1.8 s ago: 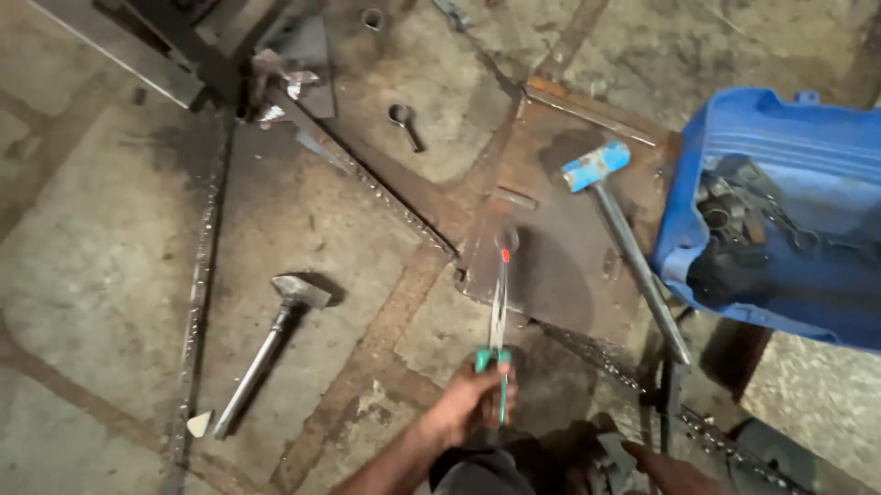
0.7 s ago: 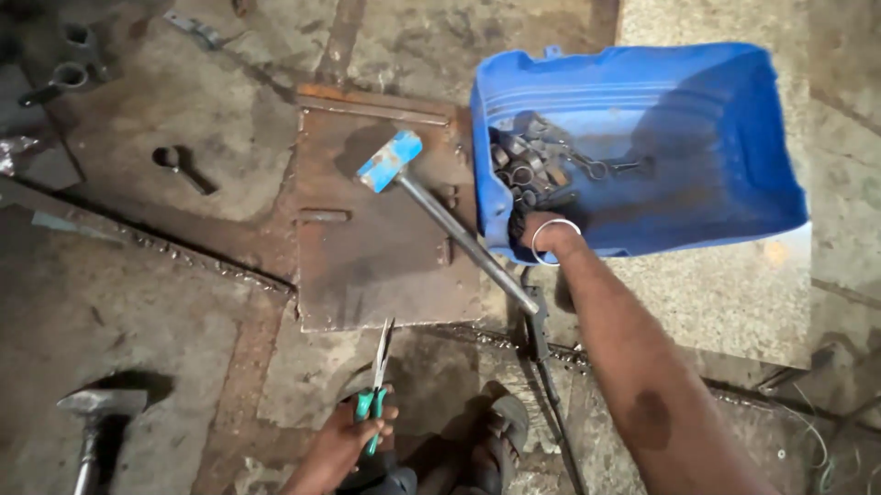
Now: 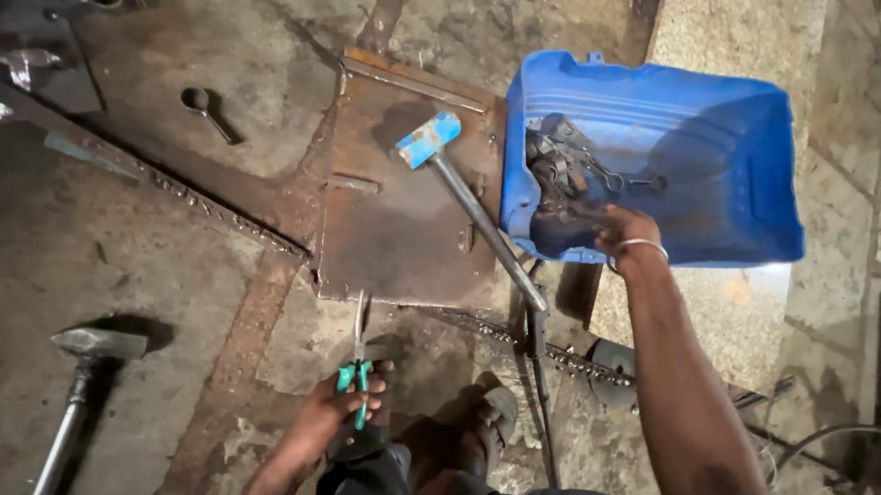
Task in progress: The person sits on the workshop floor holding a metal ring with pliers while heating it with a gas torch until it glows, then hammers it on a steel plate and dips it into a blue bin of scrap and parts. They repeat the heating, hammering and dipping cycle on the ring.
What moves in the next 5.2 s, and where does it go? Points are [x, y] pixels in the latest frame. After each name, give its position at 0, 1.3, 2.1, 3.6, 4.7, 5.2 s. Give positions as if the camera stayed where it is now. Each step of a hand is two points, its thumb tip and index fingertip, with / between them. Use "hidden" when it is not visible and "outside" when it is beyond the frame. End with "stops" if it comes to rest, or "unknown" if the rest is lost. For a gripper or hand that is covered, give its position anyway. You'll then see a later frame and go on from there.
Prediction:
green-handled pliers: [358, 357] [389, 351] [395, 338] [402, 336] [403, 352] [402, 351]
metal ring clamp with tail: [584, 216] [396, 243] [396, 244] [406, 241] [408, 259] [399, 274]
blue-headed hammer: [428, 140] [428, 140] [428, 140] [428, 140] [473, 261] [416, 250]
left hand: [362, 398]/[375, 373] [397, 395]/[402, 375] [397, 381]/[410, 365] [411, 361]/[427, 366] [408, 367]/[420, 386] [410, 363]/[420, 384]
right hand: [613, 207]/[607, 207] [402, 325]/[405, 324] [403, 354]/[406, 347] [423, 322]/[434, 306] [479, 365]/[487, 369] [485, 327]/[493, 346]

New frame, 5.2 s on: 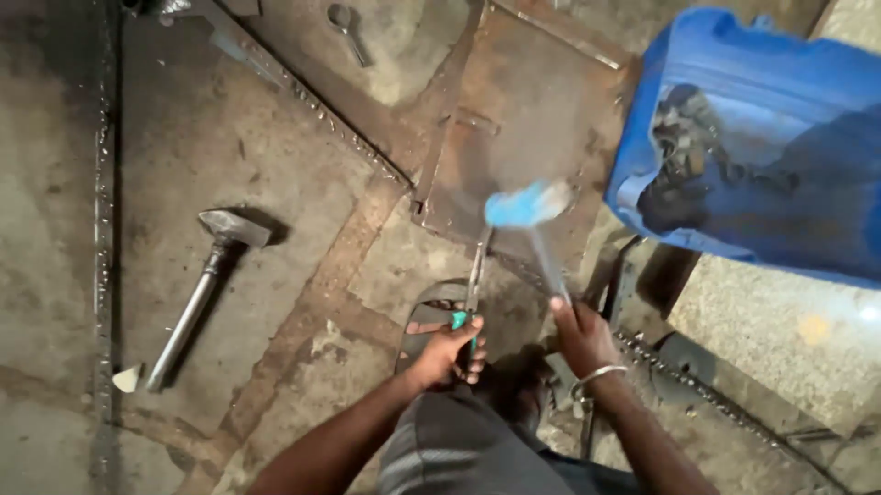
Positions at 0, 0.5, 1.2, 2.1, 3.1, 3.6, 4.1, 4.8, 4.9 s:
green-handled pliers: [471, 302] [467, 299] [472, 298] [476, 301] [470, 303] [469, 307] [465, 314] stops
metal ring clamp with tail: [489, 228] [492, 205] [498, 210] [516, 212] [491, 212] [498, 218] [500, 225] stops
blue-headed hammer: [526, 206] [512, 224] [654, 145] [528, 243] [566, 92] stops
black welding torch: [611, 292] [611, 292] [611, 292] [611, 292] [620, 308] [687, 374] [594, 342] [550, 313] [551, 312]
left hand: [477, 316]/[479, 338] [473, 315]/[475, 340] [477, 316]/[477, 339] [482, 320]/[479, 342] [474, 321]/[474, 344] [475, 324]/[473, 348] [468, 331]/[467, 355] stops
right hand: [564, 303]/[564, 324] [562, 306]/[575, 318] [618, 295]/[608, 306] [578, 326]/[589, 323] [600, 324]/[637, 318] [660, 400]/[663, 397] [592, 377]/[602, 373] [571, 337]/[576, 367] [571, 337]/[578, 369]

